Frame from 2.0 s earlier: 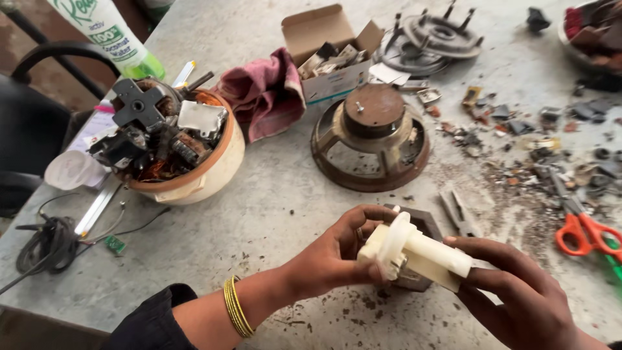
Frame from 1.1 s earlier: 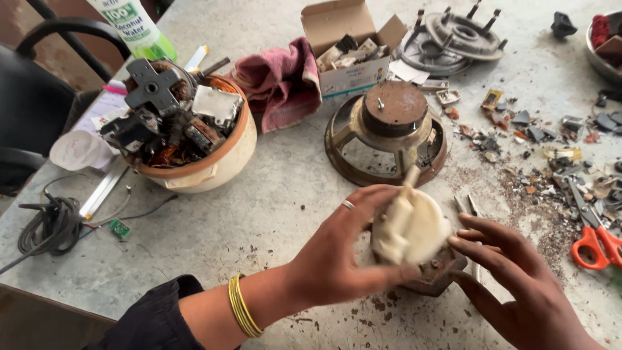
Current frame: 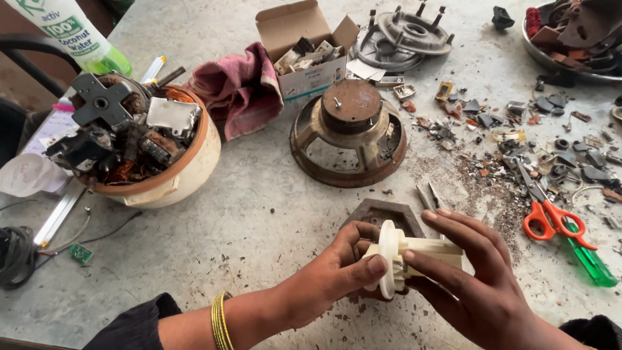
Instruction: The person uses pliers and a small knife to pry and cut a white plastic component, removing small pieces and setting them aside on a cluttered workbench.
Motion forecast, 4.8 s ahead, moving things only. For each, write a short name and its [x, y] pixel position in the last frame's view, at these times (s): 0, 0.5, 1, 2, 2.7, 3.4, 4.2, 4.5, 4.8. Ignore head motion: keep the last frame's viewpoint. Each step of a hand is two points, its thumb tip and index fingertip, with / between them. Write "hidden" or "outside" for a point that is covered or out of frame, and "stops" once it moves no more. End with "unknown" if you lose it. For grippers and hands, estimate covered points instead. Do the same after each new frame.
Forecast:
white plastic component: [410, 259] [416, 262] [422, 278] [322, 224] [335, 200] [329, 206] [338, 200] stops
metal needle-nose pliers: [433, 204] [433, 204] [433, 204] [433, 204] [454, 204] [492, 195] [503, 206] stops
left hand: [377, 255]/[385, 238] [388, 271]/[390, 238] [383, 336]/[375, 227] [273, 197]/[329, 196] [299, 194]/[323, 169] [291, 190]/[320, 173] [300, 182]/[329, 168] [302, 183]/[333, 170] [302, 184]/[334, 171]
right hand: [409, 285]/[410, 254] [421, 288]/[425, 263] [429, 286]/[454, 276] [559, 202]/[566, 198] [477, 212]/[479, 207] [480, 198]/[485, 188] [381, 120]/[377, 104] [400, 119]/[391, 104] [397, 135]/[388, 109]

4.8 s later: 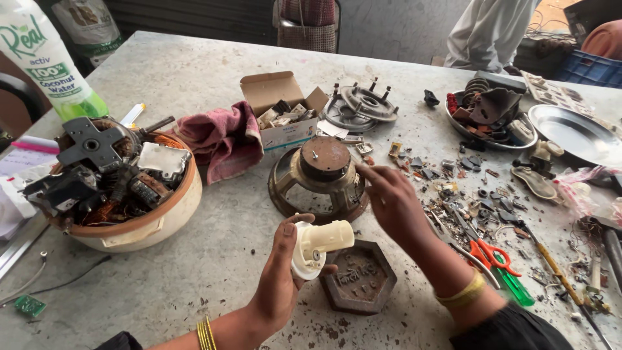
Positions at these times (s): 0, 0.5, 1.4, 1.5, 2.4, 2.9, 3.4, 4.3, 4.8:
white plastic component: [319, 244] [318, 242] [317, 252] [318, 252] [326, 272] [331, 277] [322, 262] [335, 265] [338, 268]
metal needle-nose pliers: [453, 243] [450, 246] [362, 339] [364, 342] [354, 335] [348, 331] stops
left hand: [286, 226]/[312, 216] [287, 228]/[307, 201] [280, 235]/[292, 189] [280, 236]/[296, 190] [292, 245]/[317, 200] [299, 249]/[321, 204] [290, 239]/[307, 197] [313, 245]/[320, 202] [318, 248]/[324, 204]
right hand: [364, 186]/[356, 164] [464, 255]/[467, 241] outside/[350, 343] outside/[349, 349] [382, 349]/[331, 345] [394, 329]/[334, 334] [414, 314]/[340, 333] outside/[342, 329] outside/[363, 331]

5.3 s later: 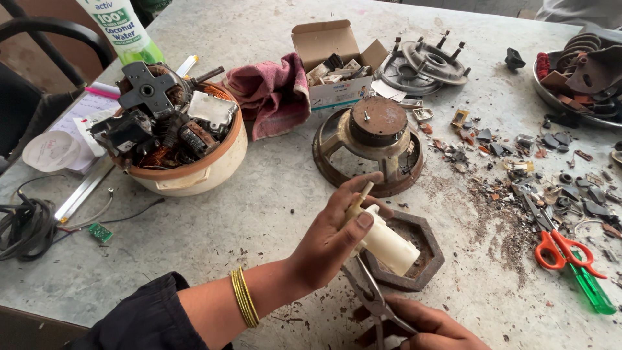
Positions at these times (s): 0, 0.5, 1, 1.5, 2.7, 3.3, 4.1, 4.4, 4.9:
white plastic component: [385, 241] [385, 249] [392, 269] [385, 249] [367, 226] [378, 241] [368, 249] [361, 232] [370, 230]
metal needle-nose pliers: [380, 310] [387, 307] [393, 323] [386, 304] [390, 306] [391, 313] [370, 320] [393, 313] [425, 244]
left hand: [370, 219]/[377, 178] [374, 221]/[383, 182] [377, 244]/[388, 192] [365, 234]/[370, 181] [333, 192]/[367, 186] [348, 208]/[368, 187] [341, 210]/[373, 197] [328, 195]/[359, 188] [340, 205]/[358, 189]
right hand: [412, 348]/[381, 307] outside/[398, 307] [416, 349]/[405, 314] [397, 331]/[384, 294] [402, 324]/[387, 296] [405, 333]/[383, 305] [378, 339]/[358, 327] [394, 346]/[374, 319] [417, 265]/[419, 222]

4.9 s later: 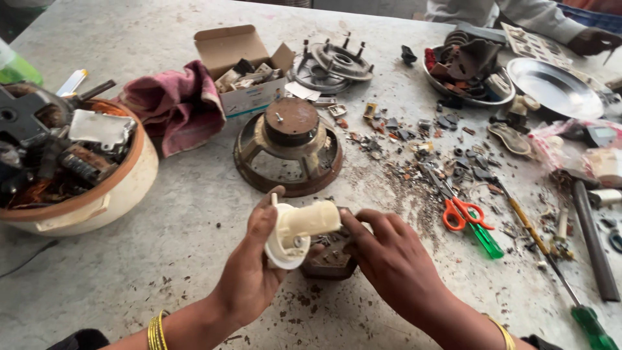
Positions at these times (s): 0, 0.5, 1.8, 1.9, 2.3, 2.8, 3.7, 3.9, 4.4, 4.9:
white plastic component: [299, 228] [305, 237] [322, 249] [326, 250] [327, 251] [291, 232] [277, 219] [288, 214] [308, 232] [313, 242]
metal needle-nose pliers: [352, 231] [386, 225] stops
orange-handled scissors: [456, 205] [456, 205] [456, 205] [456, 205] [456, 205] [459, 199] [465, 188] [446, 235] [391, 271] [390, 274]
left hand: [265, 209]/[284, 191] [278, 227]/[283, 202] [302, 248]/[319, 230] [305, 250]/[319, 229] [312, 254]/[325, 232] [263, 218]/[295, 210] [240, 190]/[266, 172] [258, 199]/[268, 174] [278, 210]/[314, 200] [286, 218]/[322, 209]
right hand: [348, 253]/[344, 212] [331, 288]/[329, 254] [335, 283]/[344, 267] [339, 282]/[345, 263] [339, 284]/[342, 269] [408, 214]/[414, 191] [448, 187]/[446, 166] [417, 233]/[406, 211] [383, 282]/[363, 259] [383, 286]/[362, 265]

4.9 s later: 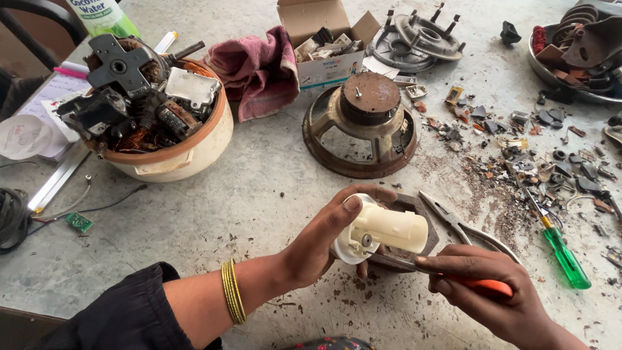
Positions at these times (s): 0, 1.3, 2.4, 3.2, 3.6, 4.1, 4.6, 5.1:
white plastic component: [377, 228] [371, 227] [356, 203] [379, 237] [359, 204] [322, 182] [324, 188] [330, 176]
orange-handled scissors: [455, 278] [438, 304] [449, 313] [443, 321] [391, 299] [524, 249] [550, 196] [550, 196]
left hand: [354, 199]/[390, 195] [360, 215]/[371, 197] [336, 186]/[353, 180] [359, 217]/[374, 206] [342, 195]/[347, 175] [297, 156]/[320, 160] [293, 158]/[335, 166] [308, 157]/[336, 150]
right hand: [442, 288]/[421, 262] [408, 300]/[393, 269] [426, 312]/[412, 274] [407, 308]/[395, 280] [376, 295]/[372, 264] [486, 232]/[479, 205] [470, 224]/[479, 202] [476, 228]/[463, 213]

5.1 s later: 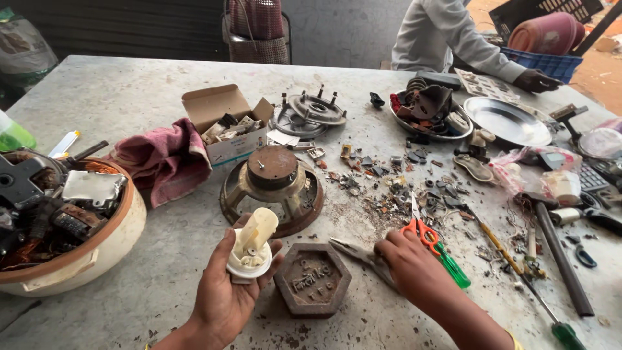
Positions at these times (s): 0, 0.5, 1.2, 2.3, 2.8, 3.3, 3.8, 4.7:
white plastic component: [251, 245] [268, 236] [341, 204] [343, 242] [344, 220] [343, 213] [347, 217] [355, 223]
metal needle-nose pliers: [372, 259] [371, 262] [363, 278] [345, 296] [349, 277] [359, 281] [353, 287] [352, 289]
left hand: [226, 232]/[254, 219] [234, 224]/[270, 208] [312, 196]/[334, 165] [327, 238]/[346, 202] [323, 212]/[338, 189] [316, 197]/[342, 189] [326, 207]/[341, 186] [340, 217]/[351, 193]
right hand: [390, 260]/[378, 249] [376, 271]/[368, 256] [370, 300]/[360, 282] [361, 303]/[350, 293] [357, 291]/[362, 272] [358, 305]/[352, 300] [361, 307]/[334, 294] [359, 305]/[336, 286]

